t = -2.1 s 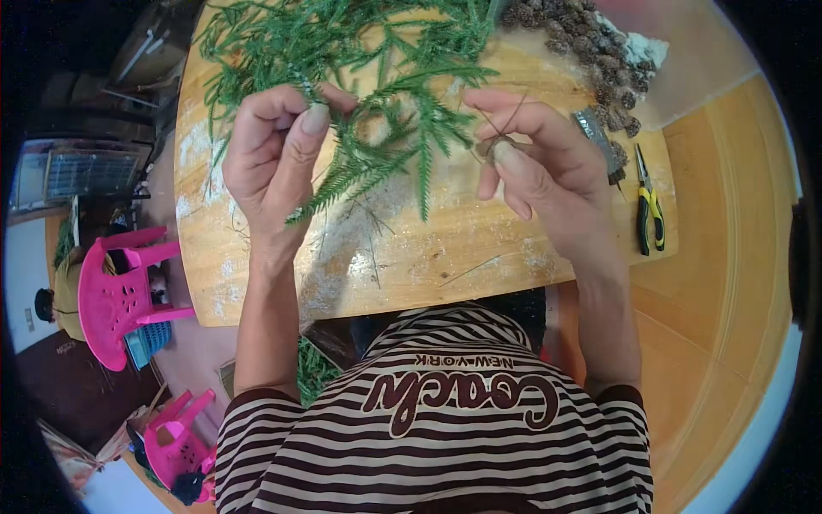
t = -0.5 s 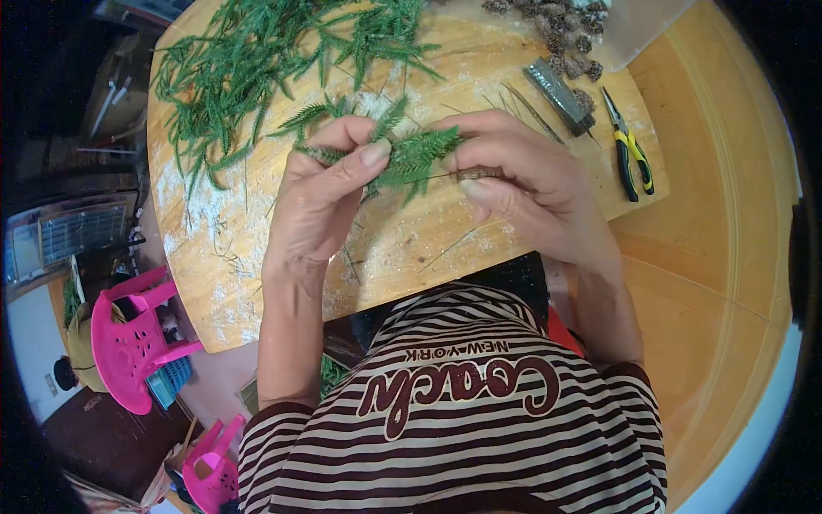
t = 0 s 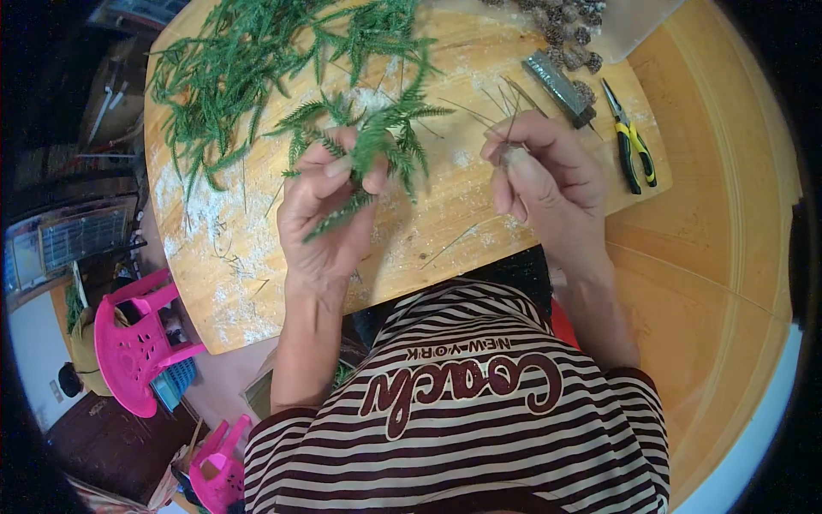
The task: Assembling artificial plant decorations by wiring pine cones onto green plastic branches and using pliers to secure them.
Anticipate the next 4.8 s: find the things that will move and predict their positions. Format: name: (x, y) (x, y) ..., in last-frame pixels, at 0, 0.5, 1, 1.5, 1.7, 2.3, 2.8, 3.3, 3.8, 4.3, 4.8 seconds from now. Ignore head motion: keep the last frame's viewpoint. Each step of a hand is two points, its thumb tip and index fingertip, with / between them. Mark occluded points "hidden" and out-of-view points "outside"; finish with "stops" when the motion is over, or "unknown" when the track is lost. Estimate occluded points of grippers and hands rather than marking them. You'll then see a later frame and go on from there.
green plastic branch ring: (375, 152) (387, 160) (426, 168) (431, 180) (436, 176) (407, 163) (415, 157) (427, 166) (442, 166) (439, 161) (441, 172)
small wired pine cone: (506, 152) (483, 157) (483, 153) (487, 154) (495, 153) (518, 172) (488, 176) (463, 172) (479, 182) hidden hidden
left hand: (340, 171)/(356, 147) (345, 185)/(363, 177) (383, 189)/(405, 157) (397, 166)/(410, 159) (416, 184)/(422, 171) (371, 168)/(383, 155) (380, 171)/(387, 154) (410, 185)/(414, 174) (427, 191)/(430, 181) (432, 183)/(426, 174) (439, 194)/(431, 178)
right hand: (520, 160)/(499, 136) (487, 166)/(466, 142) (489, 147)/(465, 141) (479, 153)/(459, 139) (482, 152)/(462, 139) (517, 176)/(496, 151) (474, 185)/(477, 151) (457, 193)/(456, 148) (469, 197)/(446, 131) (465, 191)/(461, 158) (465, 209)/(463, 177)

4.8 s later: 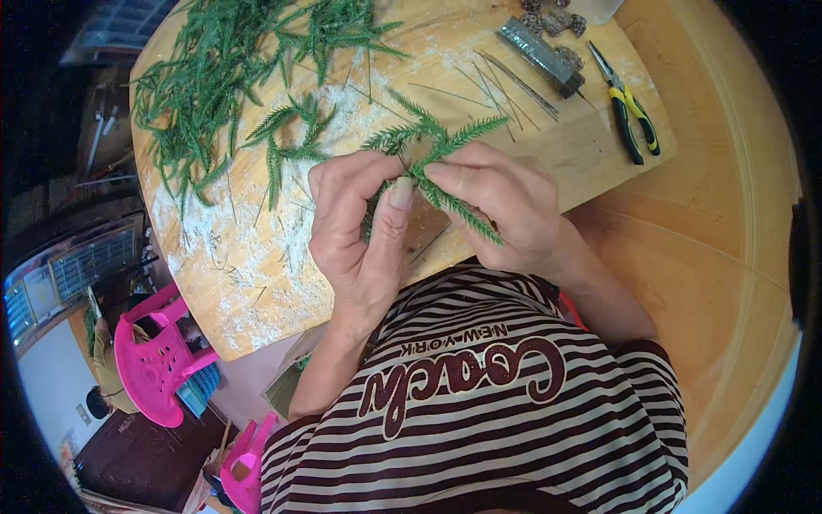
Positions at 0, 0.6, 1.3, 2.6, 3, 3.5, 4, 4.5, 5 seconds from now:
green plastic branch ring: (411, 164) (402, 160) (395, 177) (413, 202) (411, 216) (392, 174) (408, 219) (422, 231) (409, 215)
small wired pine cone: hidden hidden hidden (427, 245) (430, 252) (421, 222) (409, 255) (417, 266) (407, 255)
left hand: (411, 188)/(401, 172) (404, 194)/(394, 184) (400, 201)/(392, 194) (423, 227)/(411, 210) (417, 235)/(412, 214) (407, 214)/(406, 202) (401, 230)/(405, 210) (419, 245)/(419, 228) (396, 235)/(398, 217)
right hand: (444, 200)/(432, 168) (437, 208)/(426, 183) (447, 197)/(434, 168) (444, 211)/(435, 201) (436, 222)/(422, 203) (422, 194)/(433, 179) (460, 204)/(419, 186) (464, 229)/(451, 225) (449, 207)/(434, 182)

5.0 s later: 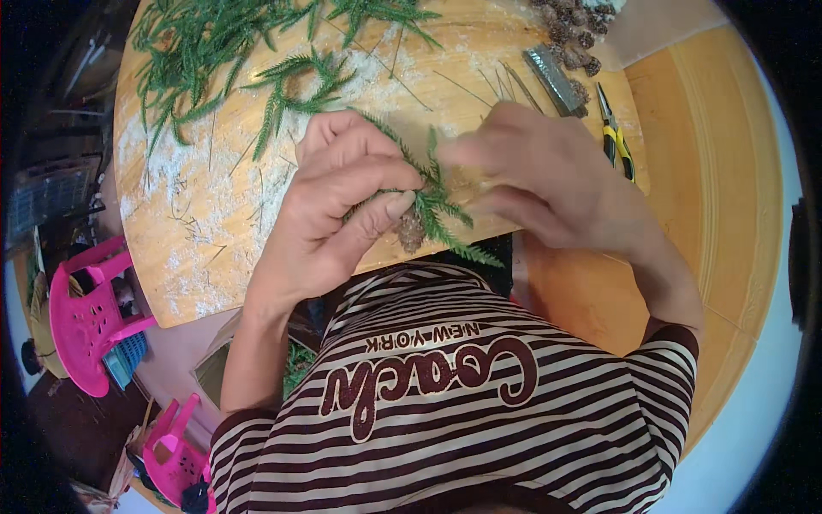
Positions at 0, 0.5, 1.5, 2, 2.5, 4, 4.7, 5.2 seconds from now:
green plastic branch ring: (421, 190) (421, 190) (403, 182) (394, 175) (399, 185) (398, 160) (403, 164) (405, 167)
small wired pine cone: (411, 230) (413, 233) (413, 215) (421, 196) (419, 209) (411, 191) (428, 188) (422, 194)
left hand: (403, 208)/(410, 190) (416, 228)/(421, 208) (409, 194)/(406, 181) (411, 180)/(408, 164) (411, 183)/(409, 174) (399, 154)/(398, 149) (414, 175)/(417, 153) (419, 165)/(416, 153)
right hand: (479, 186)/(472, 159) (464, 217)/(466, 209) (459, 198)/(459, 166) (452, 167)/(451, 168) (445, 143)/(447, 123) (438, 157)/(449, 135) (457, 144)/(455, 151) (449, 151)/(450, 161)

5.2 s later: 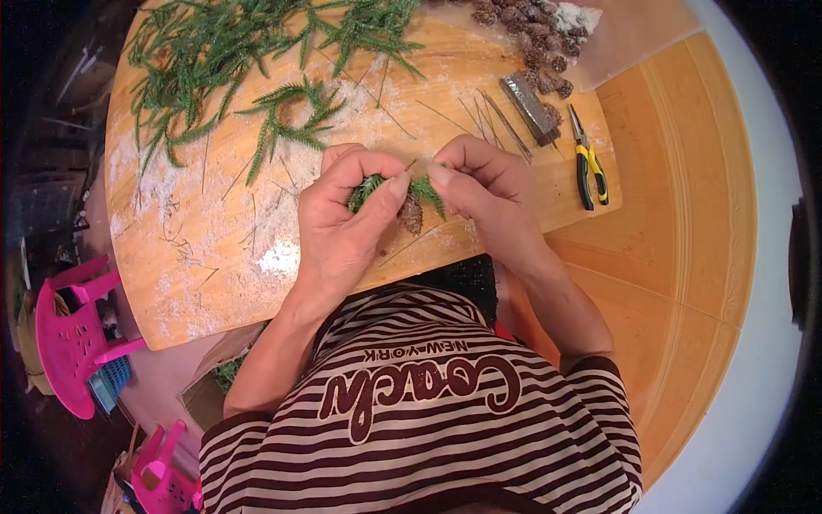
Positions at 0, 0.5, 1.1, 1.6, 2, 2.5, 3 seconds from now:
green plastic branch ring: (396, 190) (388, 190) (401, 201) (405, 215) (406, 206) (384, 174) (379, 182)
small wired pine cone: (411, 215) (400, 216) (405, 226) (408, 234) (411, 240) (396, 200) (405, 201)
left hand: (408, 188)/(405, 178) (402, 186)/(397, 181) (402, 202)/(402, 194) (401, 213)/(400, 203) (407, 201)/(401, 197) (392, 168)/(391, 166) (390, 174)/(391, 169)
right hand: (435, 175)/(436, 184) (439, 174)/(428, 152) (429, 192)/(437, 182) (429, 196)/(439, 183) (431, 186)/(442, 176) (419, 163)/(434, 159) (416, 174)/(428, 173)

